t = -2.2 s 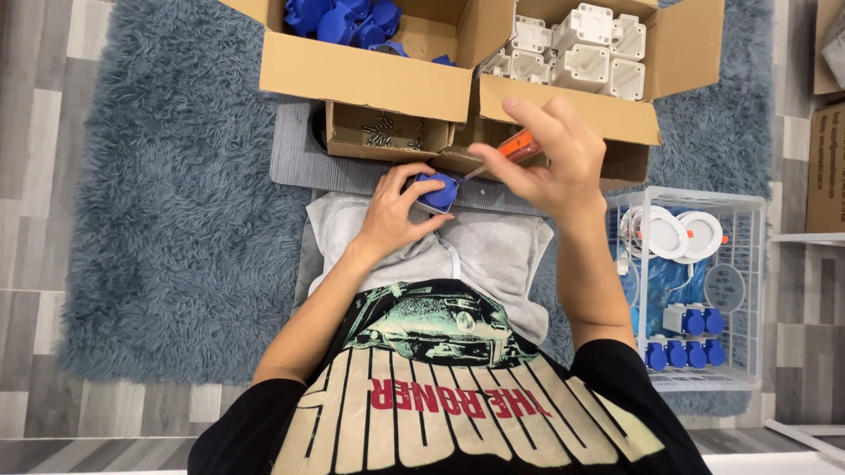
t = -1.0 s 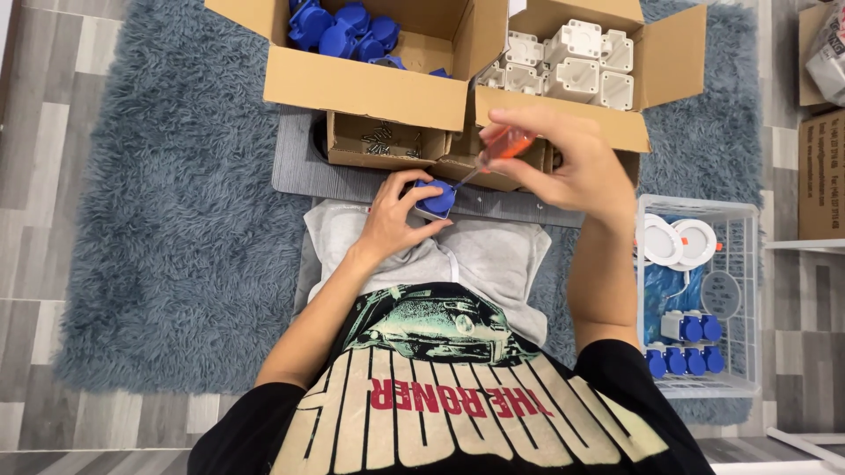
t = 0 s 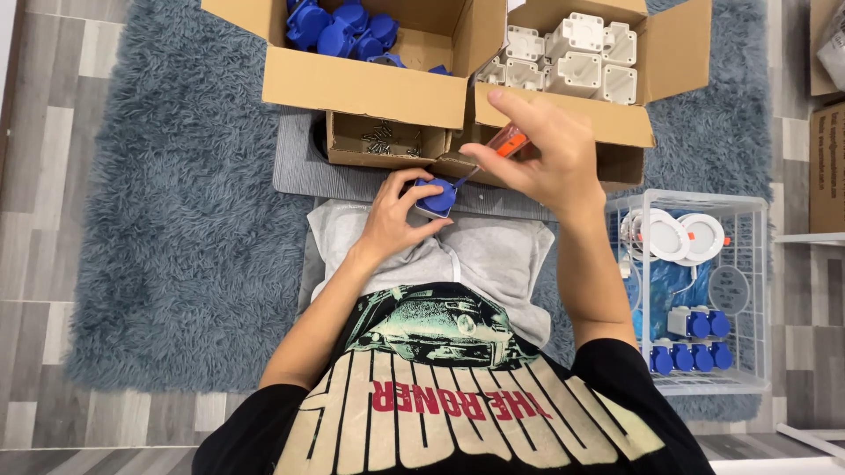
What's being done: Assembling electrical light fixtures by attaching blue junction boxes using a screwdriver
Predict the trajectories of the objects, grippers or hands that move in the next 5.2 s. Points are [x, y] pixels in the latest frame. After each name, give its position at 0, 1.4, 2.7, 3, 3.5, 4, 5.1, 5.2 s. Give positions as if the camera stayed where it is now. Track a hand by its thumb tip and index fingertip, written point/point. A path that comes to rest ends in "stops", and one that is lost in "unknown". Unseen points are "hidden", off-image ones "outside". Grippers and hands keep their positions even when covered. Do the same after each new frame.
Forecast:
orange-handled screwdriver: [498, 148] [499, 154] [504, 154] [525, 140] [465, 141] [515, 153] [525, 216] [522, 216]
small metal screw: hidden hidden hidden hidden hidden [446, 135] [415, 208] [416, 211]
left hand: [447, 220]/[439, 190] [448, 217]/[441, 187] [444, 218]/[437, 188] [444, 216]/[435, 186] [438, 213]/[432, 184] [430, 205]/[416, 172] [403, 212]/[408, 202] [408, 216]/[411, 206]
right hand: [467, 144]/[494, 94] [472, 139]/[504, 96] [494, 140]/[526, 92] [542, 127]/[590, 101] [453, 141]/[458, 121] [511, 154]/[546, 136] [571, 219]/[597, 207] [569, 221]/[594, 207]

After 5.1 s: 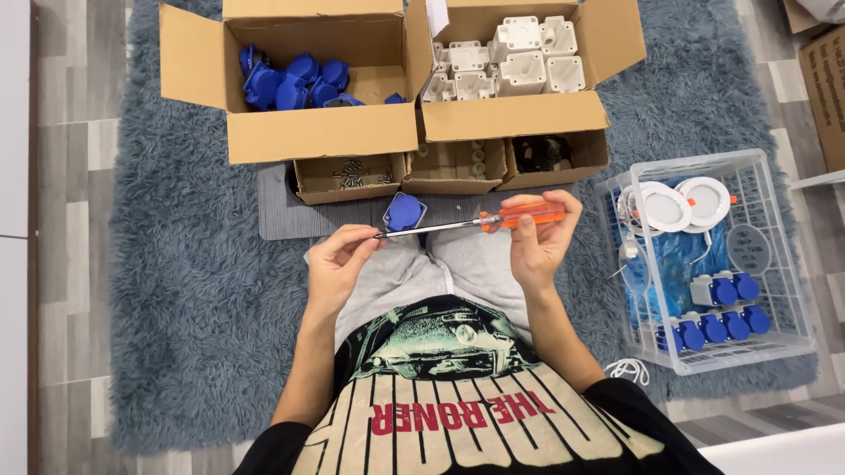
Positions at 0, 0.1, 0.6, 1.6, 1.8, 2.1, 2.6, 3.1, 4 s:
orange-handled screwdriver: [486, 220] [484, 221] [483, 237] [460, 164] [445, 164] [430, 166] stops
small metal screw: [380, 236] [382, 238] [391, 256] [402, 208] [399, 208] [401, 207] stops
left hand: [375, 242]/[376, 231] [379, 244]/[379, 235] [391, 262]/[392, 256] [413, 238]/[406, 205] stops
right hand: [529, 214]/[552, 197] [529, 216]/[551, 198] [514, 236]/[540, 209] [474, 148]/[496, 116] [451, 159]/[468, 119] [439, 175]/[433, 126] [429, 171]/[415, 120] [412, 168]/[416, 114] [393, 152]/[420, 99]

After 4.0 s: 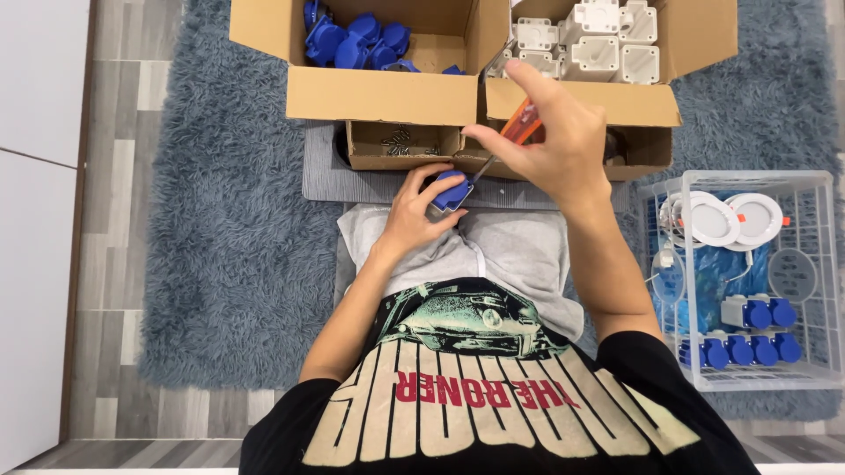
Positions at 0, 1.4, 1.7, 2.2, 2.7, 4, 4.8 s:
orange-handled screwdriver: [512, 136] [505, 139] [505, 139] [501, 142] [505, 152] [503, 144] [511, 146]
right hand: [468, 120]/[516, 63] [478, 135]/[496, 87] [491, 150]/[501, 84] [479, 141]/[494, 94] [516, 171]/[491, 121] [471, 148]/[489, 94] [501, 164]/[505, 106]

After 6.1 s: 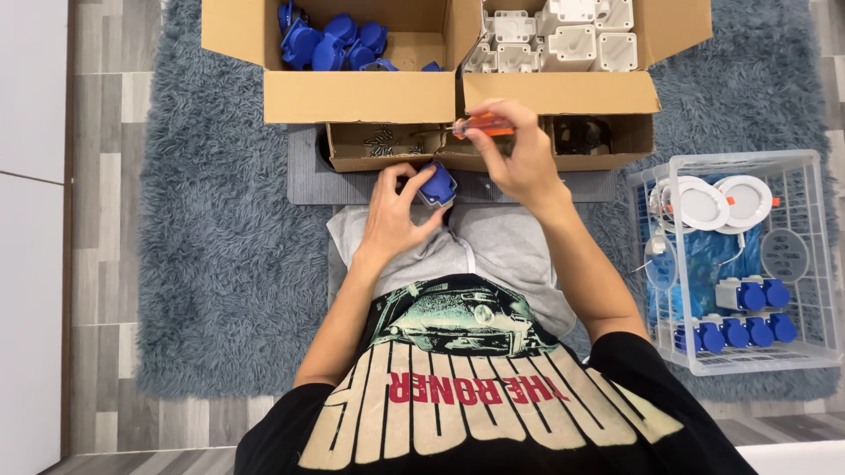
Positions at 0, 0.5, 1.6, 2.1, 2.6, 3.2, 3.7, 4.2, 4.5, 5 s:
orange-handled screwdriver: [467, 129] [469, 134] [512, 145] [534, 141] [562, 165] [526, 203] [520, 204] [520, 206] [520, 209] [530, 205]
small metal screw: hidden hidden [393, 171] [412, 158] [449, 177] [428, 225] [426, 224] [422, 218] [421, 219] [432, 223]
left hand: [442, 210]/[433, 169] [438, 198]/[422, 167] [399, 175]/[393, 149] [395, 155]/[402, 148] [396, 134]/[399, 131] [416, 216]/[410, 213] [425, 224]/[421, 219] [421, 224]/[416, 218] [420, 225]/[414, 219] [433, 231]/[427, 225]
right hand: [463, 130]/[487, 105] [463, 135]/[485, 109] [552, 133]/[585, 109] [588, 130]/[621, 111] [622, 153]/[644, 138] [583, 186]/[588, 174] [575, 190]/[582, 177] [576, 195]/[590, 182] [563, 208]/[597, 191] [569, 204]/[610, 176]

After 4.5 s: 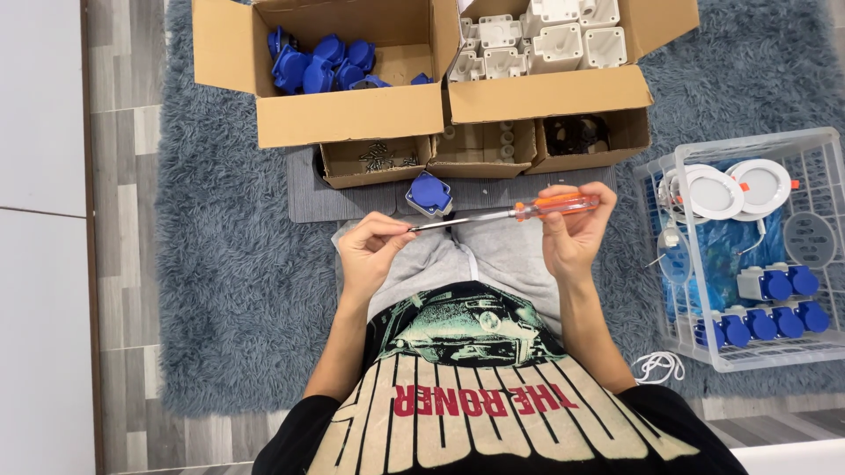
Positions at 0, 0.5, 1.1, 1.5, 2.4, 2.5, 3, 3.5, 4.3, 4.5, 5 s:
orange-handled screwdriver: [512, 212] [520, 208] [526, 202] [548, 175] [458, 145] [459, 143] [453, 156] [447, 155] [447, 152] [450, 158] [443, 155]
small metal screw: [412, 230] [423, 232] [426, 236] [465, 219] [446, 193] stops
left hand: [412, 235]/[405, 230] [425, 240]/[418, 235] [434, 241]/[428, 226] [438, 233]/[422, 200] [445, 221]/[432, 192] stops
right hand: [555, 209]/[589, 188] [559, 204]/[599, 173] [559, 194]/[609, 152] [569, 157]/[623, 117] [454, 159]/[459, 100] [443, 152]/[448, 97] [474, 165]/[438, 118] [436, 162]/[419, 124] [448, 165]/[417, 116] [466, 167]/[424, 121] [432, 153]/[407, 110]

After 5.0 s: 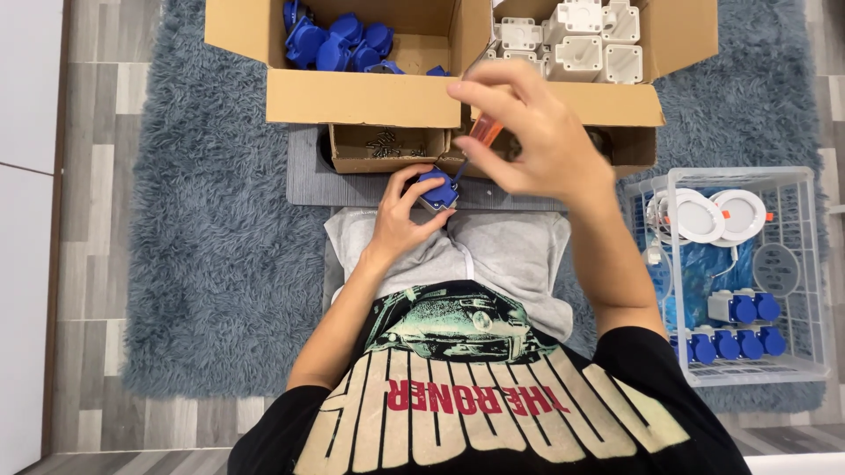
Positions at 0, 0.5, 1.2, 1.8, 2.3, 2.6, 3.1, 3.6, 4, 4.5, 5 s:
orange-handled screwdriver: [478, 140] [481, 131] [485, 137] [484, 148] [474, 139] [476, 152] [476, 145] [513, 196] [436, 269] [438, 264] hidden
blue-capped white junction box: [438, 189] [438, 189] [438, 189] [437, 188] [437, 188] [436, 188] [437, 189] [438, 188] [437, 191] [437, 201] [464, 226]
left hand: [450, 211]/[441, 181] [449, 211]/[441, 180] [450, 210]/[440, 180] [450, 211]/[440, 179] [448, 210]/[440, 179] [451, 208]/[441, 179] [451, 206]/[441, 178] [453, 205]/[440, 178] [452, 207]/[443, 179] [448, 219]/[438, 192] [470, 252]/[457, 211]
right hand: [463, 137]/[452, 87] [455, 129]/[468, 68] [472, 150]/[466, 92] [499, 163]/[463, 107] [437, 140]/[452, 87] [484, 158]/[453, 132] [462, 170]/[465, 111] [496, 212]/[490, 184] [427, 279]/[405, 263] [443, 255]/[436, 246] [498, 209]/[470, 212]

